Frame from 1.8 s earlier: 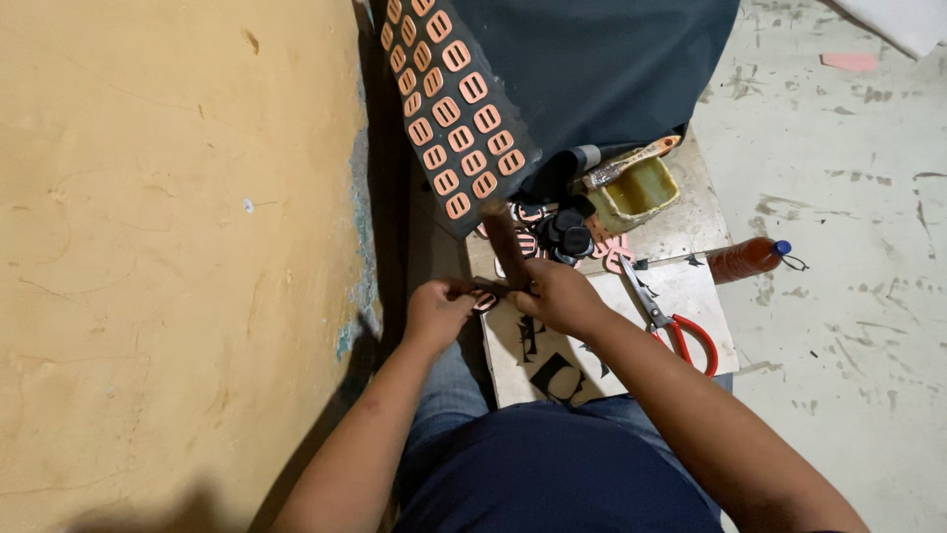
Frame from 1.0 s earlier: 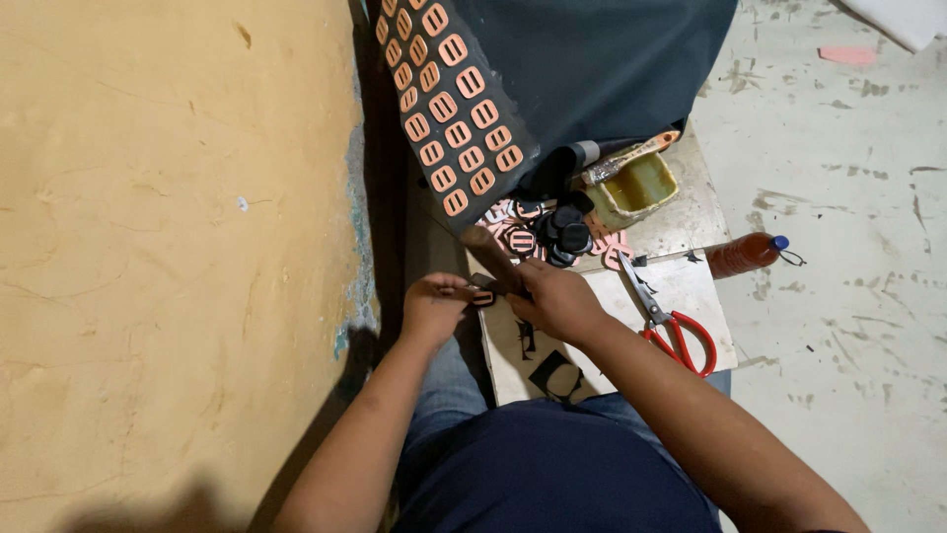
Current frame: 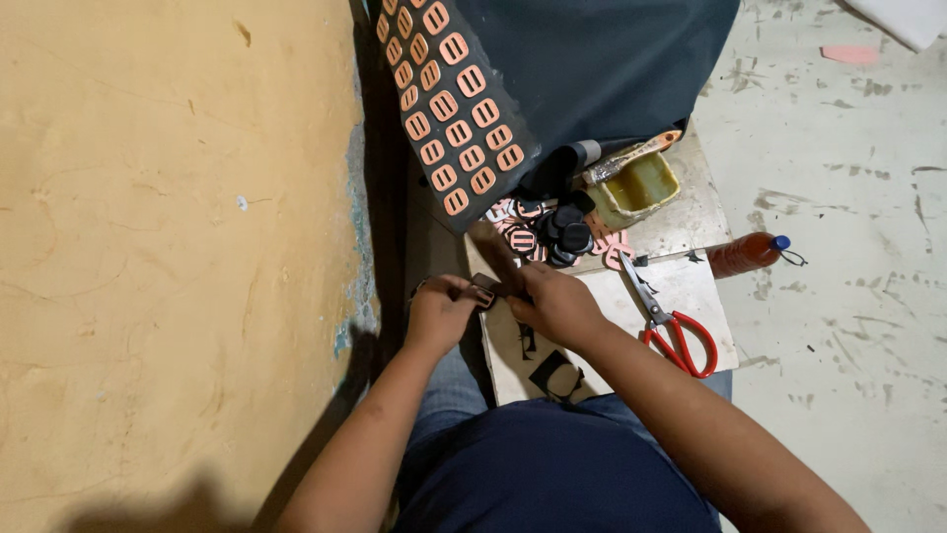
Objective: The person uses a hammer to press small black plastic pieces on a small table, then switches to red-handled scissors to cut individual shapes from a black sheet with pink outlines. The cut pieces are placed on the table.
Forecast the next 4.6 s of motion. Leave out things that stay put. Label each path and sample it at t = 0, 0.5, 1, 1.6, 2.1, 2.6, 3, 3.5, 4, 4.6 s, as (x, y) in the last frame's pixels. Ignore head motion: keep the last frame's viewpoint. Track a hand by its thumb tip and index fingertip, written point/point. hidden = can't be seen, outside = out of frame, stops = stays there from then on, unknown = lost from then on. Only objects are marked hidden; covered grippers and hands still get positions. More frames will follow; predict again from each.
hammer with wooden handle: (500, 262) (491, 257) (491, 255) (497, 252) (616, 312) (546, 311) (506, 285) (507, 286) (512, 281) (504, 296)
left hand: (483, 284)/(478, 288) (480, 281)/(476, 280) (483, 291)/(481, 286) (485, 291)/(468, 292) (473, 293)/(469, 278) (482, 284)/(475, 272) (484, 282)/(462, 274) (474, 286)/(467, 269) (478, 283)/(476, 268) (477, 279)/(476, 274)
right hand: (501, 299)/(510, 279) (502, 299)/(505, 273) (502, 297)/(503, 274) (521, 291)/(518, 268) (584, 314)/(578, 275) (543, 308)/(534, 265) (505, 301)/(521, 290) (504, 303)/(521, 300) (506, 296)/(521, 292) (507, 308)/(521, 304)

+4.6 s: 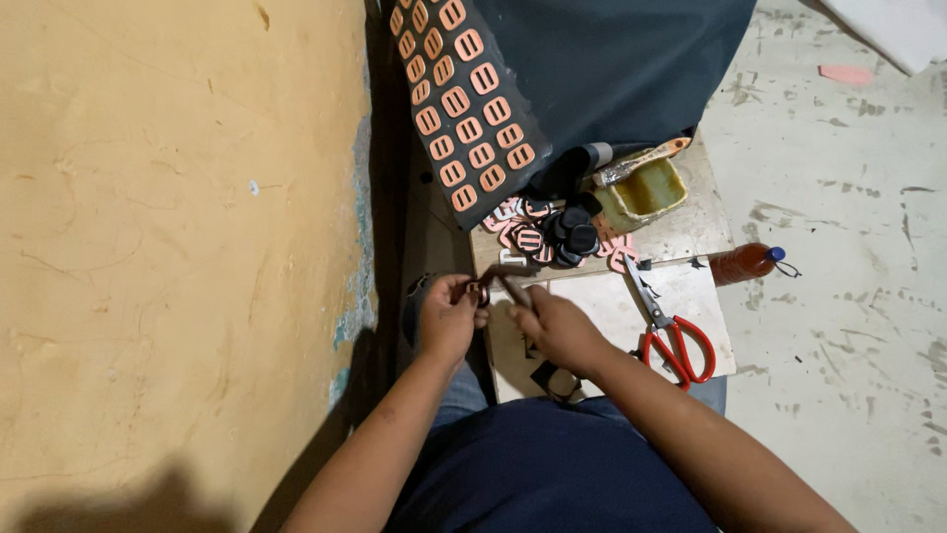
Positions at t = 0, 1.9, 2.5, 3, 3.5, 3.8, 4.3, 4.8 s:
hammer with wooden handle: (516, 292) (562, 345) stops
red-handled scissors: (661, 320) (659, 309) (660, 328) (631, 327) (581, 351) (581, 332) (546, 308) (532, 267)
black sheet with pink shapes: (555, 78) (555, 78) (555, 78) (555, 78) (555, 78) (555, 78) outside (518, 2)
right hand: (510, 305)/(523, 303) (621, 301)/(632, 285) (658, 365)/(677, 330) (647, 364)/(620, 354) (619, 349)/(558, 364) (599, 339)/(570, 349) (557, 316)/(537, 326) (531, 272)/(529, 285)

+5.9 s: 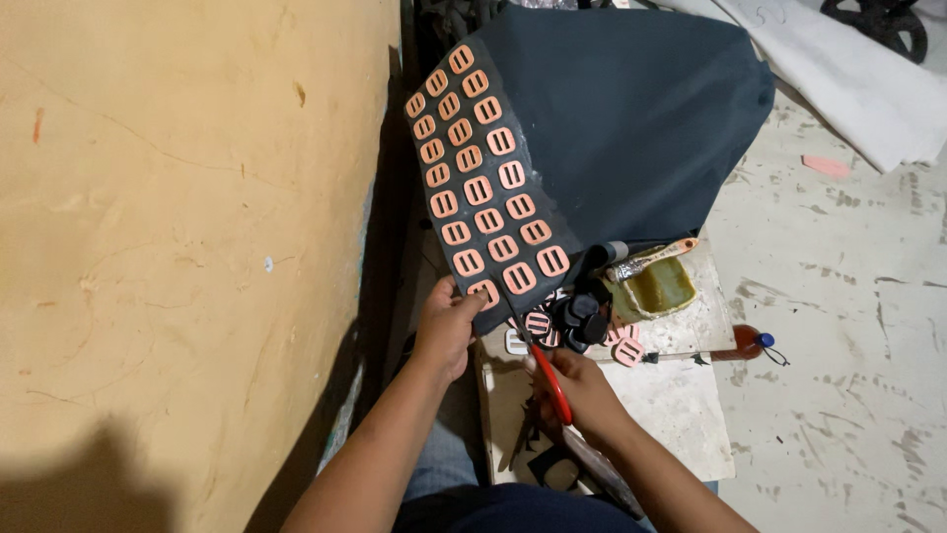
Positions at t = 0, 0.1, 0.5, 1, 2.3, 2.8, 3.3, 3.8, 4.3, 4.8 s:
red-handled scissors: (539, 358) (535, 351) (534, 344) (538, 348) (529, 315) (519, 295) (516, 288) (514, 268) (506, 243) (508, 241)
black sheet with pink shapes: (577, 148) (577, 151) (580, 152) (584, 155) (591, 155) (597, 150) (595, 146) (595, 143) (596, 139) (595, 135)
black strip with pink shapes: hidden hidden hidden hidden hidden (478, 278) (480, 272) (474, 265) stops
left hand: (485, 295)/(480, 278) (489, 300)/(484, 282) (491, 305)/(486, 288) (488, 280)/(488, 272) (482, 264)/(480, 252) (476, 252)/(469, 230) (471, 226)/(467, 211) (471, 231)/(464, 216) (463, 205)/(455, 185) (448, 180)/(445, 166)
right hand: (529, 359)/(532, 373) (524, 351)/(526, 362) (524, 339)/(526, 356) (528, 346)/(529, 364) (515, 310)/(521, 335) (507, 291)/(498, 300) (505, 285)/(499, 302) (503, 261)/(493, 280) (494, 240)/(495, 265) (494, 237)/(504, 263)

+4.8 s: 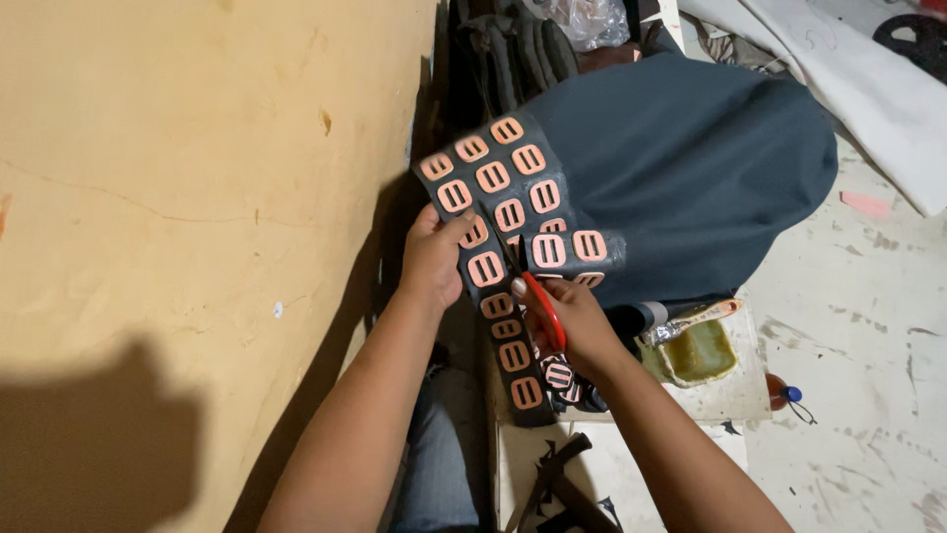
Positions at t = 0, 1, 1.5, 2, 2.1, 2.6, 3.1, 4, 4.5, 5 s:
red-handled scissors: (531, 284) (520, 248) (513, 230) (533, 320) (536, 345) (601, 498) (736, 394) (579, 508) (568, 500) (566, 505)
black sheet with pink shapes: (636, 181) (646, 177) (646, 177) (642, 220) stops
black strip with pink shapes: (493, 296) (497, 291) (495, 289) (468, 335) (484, 372) outside (623, 426) (660, 429) stops
left hand: (473, 213)/(471, 196) (470, 202)/(466, 185) (467, 207)/(467, 191) (453, 299)/(445, 273) (476, 364)/(467, 336) (539, 517)/(534, 485) (551, 415)/(546, 402) (531, 421)/(530, 411) (529, 437)/(530, 427) (522, 433)/(520, 422)
right hand: (517, 280)/(525, 306) (508, 244)/(520, 271) (497, 226)/(509, 255) (504, 352)/(518, 312) (508, 398)/(526, 336) outside/(585, 482) (736, 427)/(759, 414) (580, 518)/(560, 507) (562, 511)/(550, 493) (560, 519)/(549, 513)

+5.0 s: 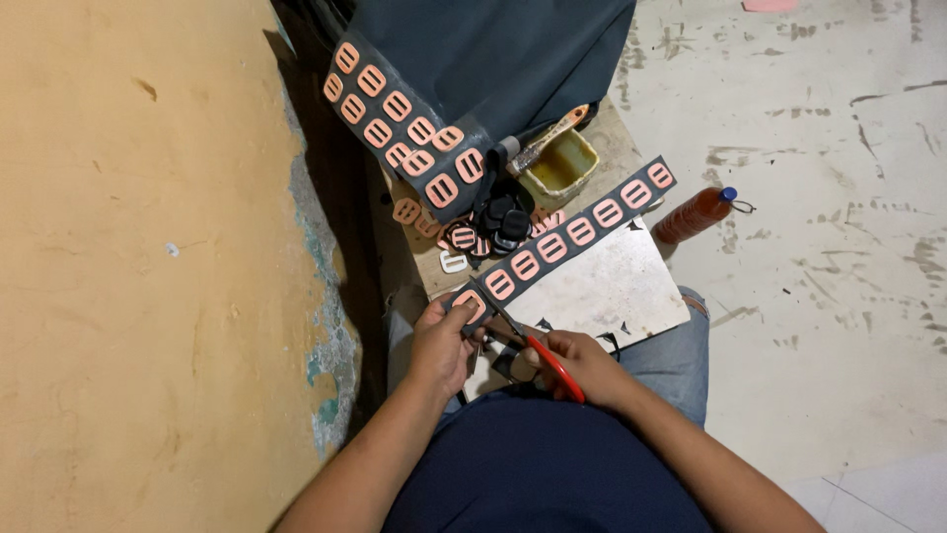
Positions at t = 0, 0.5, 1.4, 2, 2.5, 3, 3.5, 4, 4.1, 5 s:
red-handled scissors: (534, 345) (523, 327) (545, 339) (576, 362) (569, 361) (580, 363) (591, 367) (575, 338) (574, 321) (537, 322)
black cutout with pink slotted shape: (469, 306) (457, 294) (475, 308) (501, 327) (504, 337) (497, 330) (493, 334) (502, 312) (511, 319) (489, 280)
left hand: (471, 301)/(470, 295) (461, 292)/(465, 287) (480, 305)/(489, 300) (515, 332)/(515, 314) (520, 342)/(520, 322) (504, 340)/(509, 319) (497, 345)/(514, 332) (513, 321)/(518, 306) (520, 325)/(527, 313) (499, 278)/(503, 277)
right hand: (528, 354)/(528, 360) (520, 346)/(508, 336) (545, 359)/(537, 355) (570, 385)/(560, 359) (562, 389)/(554, 364) (577, 387)/(566, 373) (592, 395)/(589, 381) (569, 356)/(557, 338) (551, 339)/(547, 321) (527, 337)/(519, 324)

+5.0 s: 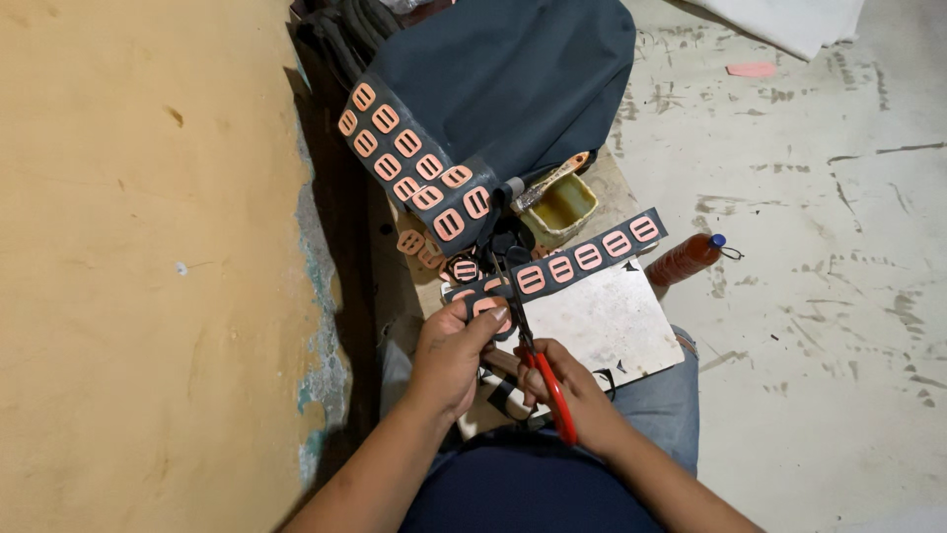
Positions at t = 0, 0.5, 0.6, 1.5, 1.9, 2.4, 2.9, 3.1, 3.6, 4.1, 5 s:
red-handled scissors: (534, 357) (550, 392) (555, 395) (572, 416) (572, 416) (573, 418) (585, 427) (610, 401) (604, 396) (544, 397) (516, 381)
black strip with pink shapes: (562, 268) (562, 268) (562, 268) (562, 268) (562, 268) (562, 268) (562, 268) (562, 268) (558, 268) (551, 269) (551, 295)
black cutout with pink slotted shape: (490, 312) (499, 343) (499, 341) (509, 360) (516, 365) (520, 373) (516, 378) (529, 370) (567, 345) stops
left hand: (500, 311)/(504, 310) (507, 341)/(515, 336) (505, 341)/(514, 331) (518, 364)/(527, 350) (527, 374)/(529, 359) (532, 383)/(535, 371) (525, 389)/(533, 373) (543, 385)/(541, 357) (475, 318)/(456, 280) (474, 303)/(468, 294) (471, 334)/(468, 323)
right hand: (525, 371)/(516, 358) (548, 410)/(538, 399) (553, 415)/(541, 401) (571, 435)/(560, 423) (570, 434)/(557, 413) (565, 438)/(555, 417) (607, 424)/(575, 436) (612, 418)/(595, 418) (612, 407)/(581, 419) (550, 399)/(533, 422) (509, 388)/(513, 408)

